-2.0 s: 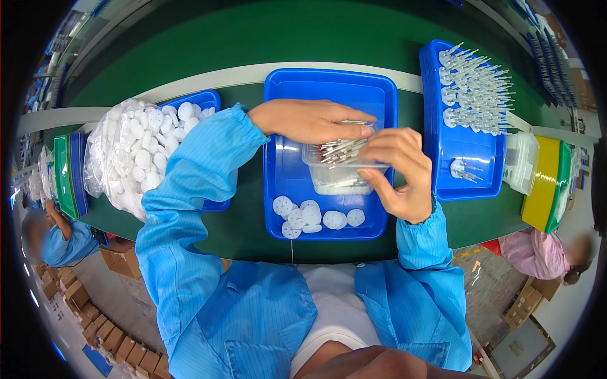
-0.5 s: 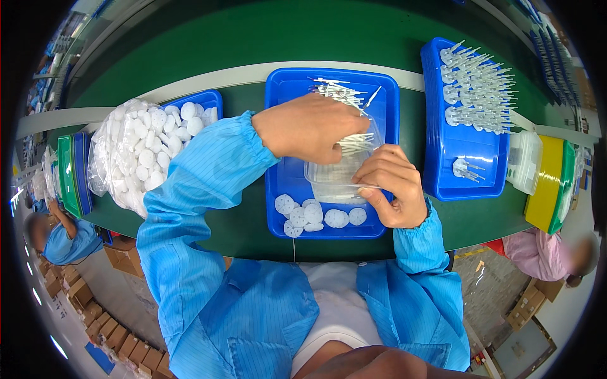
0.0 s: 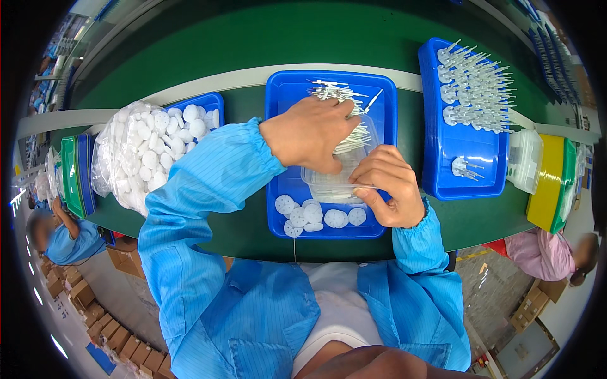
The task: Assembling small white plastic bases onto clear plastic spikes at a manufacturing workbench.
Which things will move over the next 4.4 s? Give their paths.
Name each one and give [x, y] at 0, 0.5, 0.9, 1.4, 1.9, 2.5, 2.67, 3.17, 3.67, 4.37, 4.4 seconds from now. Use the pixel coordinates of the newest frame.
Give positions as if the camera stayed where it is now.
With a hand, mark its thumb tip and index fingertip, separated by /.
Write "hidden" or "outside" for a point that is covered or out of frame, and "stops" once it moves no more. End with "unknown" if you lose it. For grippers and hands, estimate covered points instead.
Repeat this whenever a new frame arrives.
left hand: [328, 161]/[350, 122] [328, 122]/[351, 100] [344, 123]/[345, 84] [336, 146]/[370, 110] [357, 122]/[374, 102] [329, 105]/[333, 99] [332, 123]/[355, 102] [325, 144]/[369, 115] [331, 132]/[369, 111] stops

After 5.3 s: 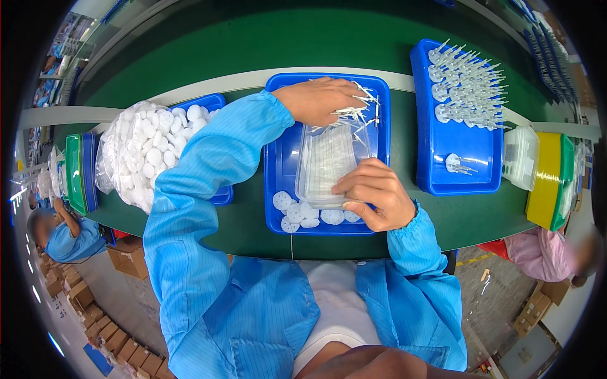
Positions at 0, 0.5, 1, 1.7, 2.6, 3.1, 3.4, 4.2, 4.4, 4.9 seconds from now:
clear plastic container: [332, 164] [332, 180] [337, 184] [336, 191] [360, 168] [339, 232] [337, 248] [329, 209] [335, 207] [338, 192]
white liner sheet: [328, 163] [328, 163] [333, 179] [307, 154] hidden hidden hidden hidden hidden hidden
bunch of white pins: hidden hidden hidden [329, 196] [348, 173] [339, 230] [335, 240] [336, 206] [343, 206] [339, 199]
left hand: [332, 115]/[362, 107] [334, 132]/[366, 97] [328, 184]/[336, 168] [296, 169]/[293, 147] [185, 239]/[182, 234] [285, 223]/[292, 186] [330, 240]/[341, 204] [346, 243]/[349, 191] [352, 240]/[356, 180] [357, 198]/[352, 188]
right hand: [342, 208]/[347, 199] [340, 233]/[344, 222] [345, 196]/[349, 176] [376, 184]/[362, 167] [375, 186]/[384, 163] [366, 211]/[359, 201] [344, 219]/[340, 205] [350, 254]/[366, 256] [352, 253]/[367, 253] [346, 226]/[365, 177]

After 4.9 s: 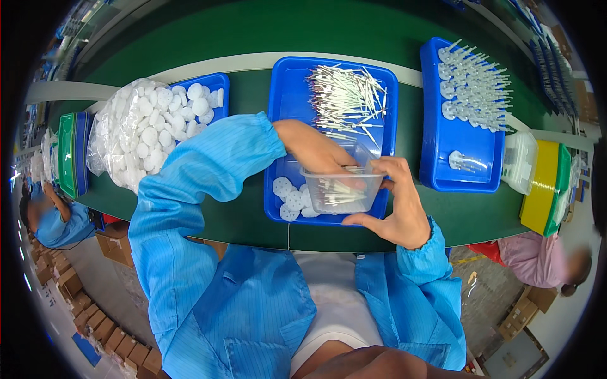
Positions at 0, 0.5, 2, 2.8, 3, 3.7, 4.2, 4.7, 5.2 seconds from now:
clear plastic container: [343, 180] [346, 126] [357, 191] [351, 224] [346, 227] [339, 225] [330, 216] [303, 226] [328, 201]
bunch of white pins: [341, 188] [344, 109] [347, 132] stops
few white pins: hidden hidden hidden [327, 192] [321, 196] [318, 202] [316, 206] [362, 171] hidden
left hand: [361, 188]/[353, 179] [357, 79]/[366, 91] [328, 163]/[339, 152] [329, 204]/[332, 177] [324, 208]/[327, 181] [322, 203]/[322, 173] [305, 193]/[308, 169] [272, 201]/[280, 182] [286, 195]/[294, 167]
right hand: [349, 215]/[372, 165] [354, 161]/[377, 97] [383, 238]/[389, 232] [349, 207]/[342, 191] [344, 207]/[335, 191] [335, 209]/[332, 196] [336, 223]/[334, 213] [374, 181]/[359, 159] [334, 257]/[339, 234]

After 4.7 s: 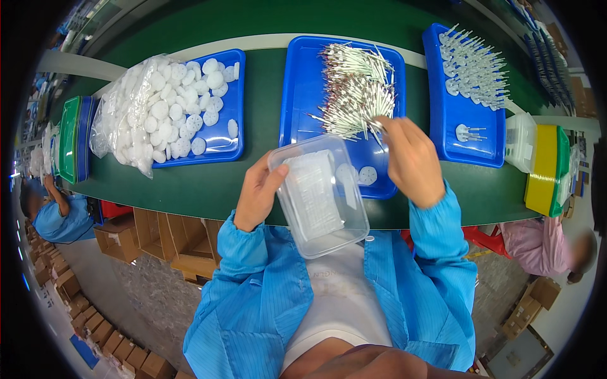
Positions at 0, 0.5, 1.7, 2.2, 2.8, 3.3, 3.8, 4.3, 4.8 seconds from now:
clear plastic container: [319, 195] [344, 168] hidden hidden hidden hidden hidden hidden hidden
white round base with pins: [462, 133] [462, 133] [462, 136] [376, 156] [336, 127] [338, 128] [336, 129] [335, 129] [342, 130]
white metal-tipped pin: hidden hidden [387, 146] [387, 146] [373, 149] [381, 138] [352, 136] stops
left hand: [287, 168]/[294, 152] [304, 157]/[309, 135] [365, 211]/[377, 194] [362, 173]/[368, 142] [322, 136]/[331, 112] [327, 138]/[334, 115] [323, 140]/[330, 121] [323, 142]/[328, 127] [325, 146]/[332, 132]
right hand: [389, 146]/[375, 123] [354, 223]/[359, 194] [460, 137]/[465, 130] [375, 174]/[384, 164] [386, 155]/[379, 144] [382, 147]/[382, 137] [359, 144]/[359, 134] stops

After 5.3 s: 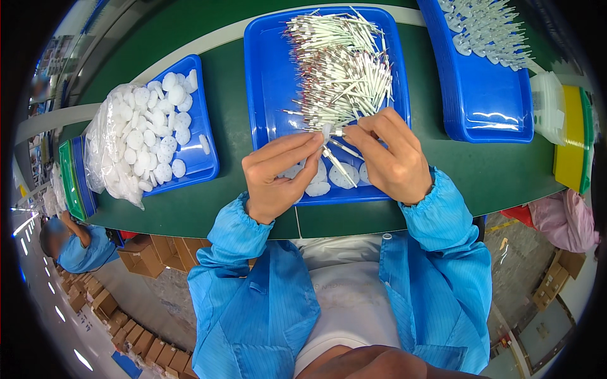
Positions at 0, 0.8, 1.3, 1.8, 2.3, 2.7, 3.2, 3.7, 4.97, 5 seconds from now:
white round base with pins: [326, 134] [323, 147] [328, 151] [475, 89] [524, 84] [517, 81] stops
white metal-tipped pin: [340, 133] [350, 152] [353, 154] hidden hidden hidden hidden hidden hidden hidden
white round perforated base: hidden hidden hidden hidden hidden [315, 167] [314, 168] [317, 135] [325, 130] [325, 130]
left hand: [315, 153]/[320, 136] [322, 167]/[325, 146] [325, 169]/[329, 140] [321, 172]/[331, 149] [328, 182]/[334, 162] [319, 178]/[318, 154] [313, 177]/[317, 160] [312, 143]/[310, 121] [316, 147]/[316, 131] [316, 148]/[315, 132]
right hand: [367, 147]/[351, 129] [350, 158]/[347, 143] [353, 158]/[350, 145] [494, 105]/[490, 92] [513, 86]/[510, 77] [353, 141]/[343, 128] [346, 139]/[346, 129] [342, 151]/[339, 134] [346, 147]/[345, 133] [346, 147]/[345, 133]

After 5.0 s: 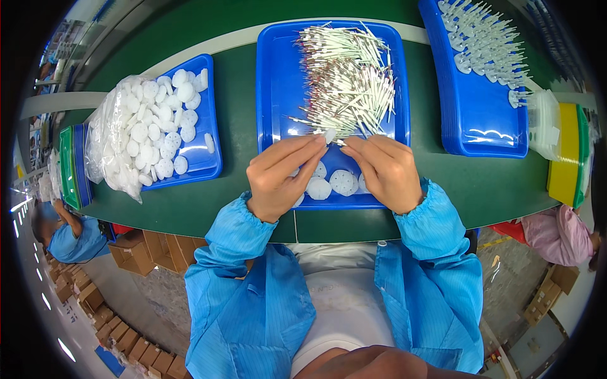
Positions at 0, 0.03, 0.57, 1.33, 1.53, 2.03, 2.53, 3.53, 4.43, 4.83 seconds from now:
white round perforated base: [329, 137] [329, 138] [334, 149] [332, 150] [333, 151] [319, 142] [309, 138] [327, 134] [329, 147] [329, 146]
white metal-tipped pin: [341, 143] [341, 143] [343, 149] [351, 158] [350, 158] [336, 163] [305, 160] [339, 162] [346, 166] [344, 166]
white metal-tipped pin: hidden hidden hidden hidden hidden hidden [349, 121] [341, 139] [347, 154] [345, 153]
left hand: [319, 153]/[321, 138] [319, 154]/[320, 138] [324, 166]/[327, 150] [331, 173]/[328, 148] [329, 170]/[328, 146] [314, 154]/[311, 138] [307, 151]/[304, 119] [314, 152]/[316, 135] [319, 162]/[324, 144] [321, 167]/[325, 141]
right hand: [348, 155]/[348, 141] [348, 155]/[348, 141] [359, 161]/[350, 148] [349, 169]/[348, 150] [349, 167]/[348, 149] [364, 135]/[351, 115] [362, 130]/[348, 110] [348, 152]/[347, 136] [346, 163]/[345, 145] [346, 162]/[344, 146]

